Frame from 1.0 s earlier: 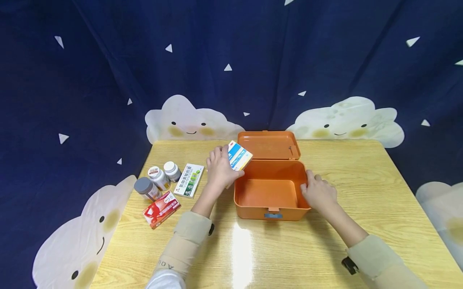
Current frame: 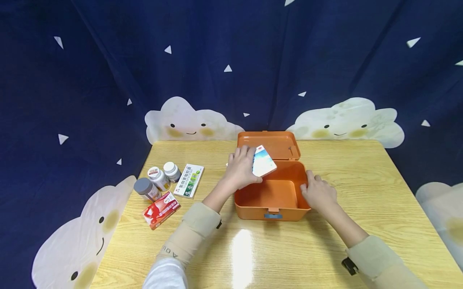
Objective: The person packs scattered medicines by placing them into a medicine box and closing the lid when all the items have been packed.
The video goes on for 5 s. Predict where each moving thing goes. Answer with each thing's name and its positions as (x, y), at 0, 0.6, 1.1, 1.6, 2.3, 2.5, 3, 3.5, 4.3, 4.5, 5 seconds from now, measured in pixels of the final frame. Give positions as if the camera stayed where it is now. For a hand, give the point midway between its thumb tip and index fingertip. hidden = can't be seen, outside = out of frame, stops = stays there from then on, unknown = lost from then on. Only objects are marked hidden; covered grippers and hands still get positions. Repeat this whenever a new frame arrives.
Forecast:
blue and white medicine carton: (253, 163) (263, 170) (269, 174) (274, 178) (278, 182) (278, 183) (278, 186) stops
left hand: (261, 164) (271, 170) (278, 176) (283, 180) (287, 182) (287, 184) (287, 187) (287, 190) stops

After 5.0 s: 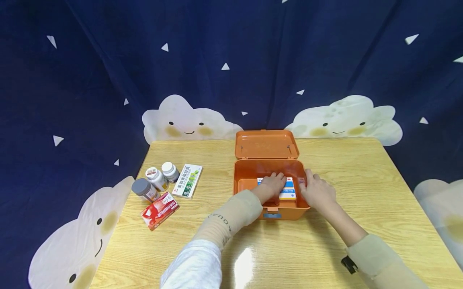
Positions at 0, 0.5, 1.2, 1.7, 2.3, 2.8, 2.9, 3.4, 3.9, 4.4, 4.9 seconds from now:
left hand: (284, 191) (286, 192) (289, 191) (289, 186) (279, 173) (263, 162) (258, 159) (236, 156) (215, 158) (203, 165) (199, 170)

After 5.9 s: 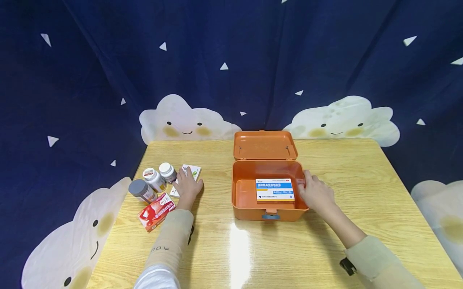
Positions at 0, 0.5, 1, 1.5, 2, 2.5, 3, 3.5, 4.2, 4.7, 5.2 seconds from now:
green and white medicine carton: (185, 181) (187, 182) (188, 184) (189, 185) (191, 185) (195, 178) (200, 169) (205, 161) (226, 157) (241, 161) (253, 164)
left hand: (196, 173) (195, 174) (195, 175) (196, 177) (199, 177) (203, 169) (209, 160) (215, 154) (236, 152) (252, 157) (266, 163)

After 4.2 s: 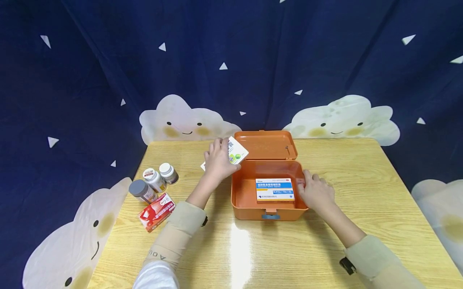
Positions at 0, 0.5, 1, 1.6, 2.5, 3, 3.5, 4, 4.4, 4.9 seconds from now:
green and white medicine carton: (225, 157) (240, 160) (252, 163) (264, 171) (272, 180) (274, 183) (276, 185) stops
left hand: (236, 152) (252, 157) (265, 162) (277, 170) (286, 182) (288, 183) stops

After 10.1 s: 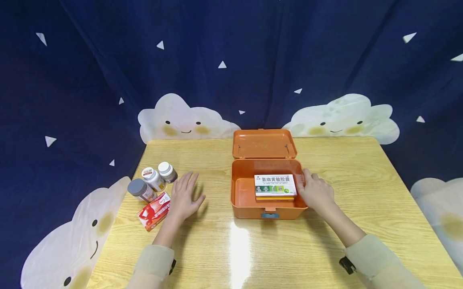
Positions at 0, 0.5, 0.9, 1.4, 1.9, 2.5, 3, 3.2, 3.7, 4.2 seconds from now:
left hand: (203, 184) (189, 190) (176, 196) (171, 201) (171, 204) stops

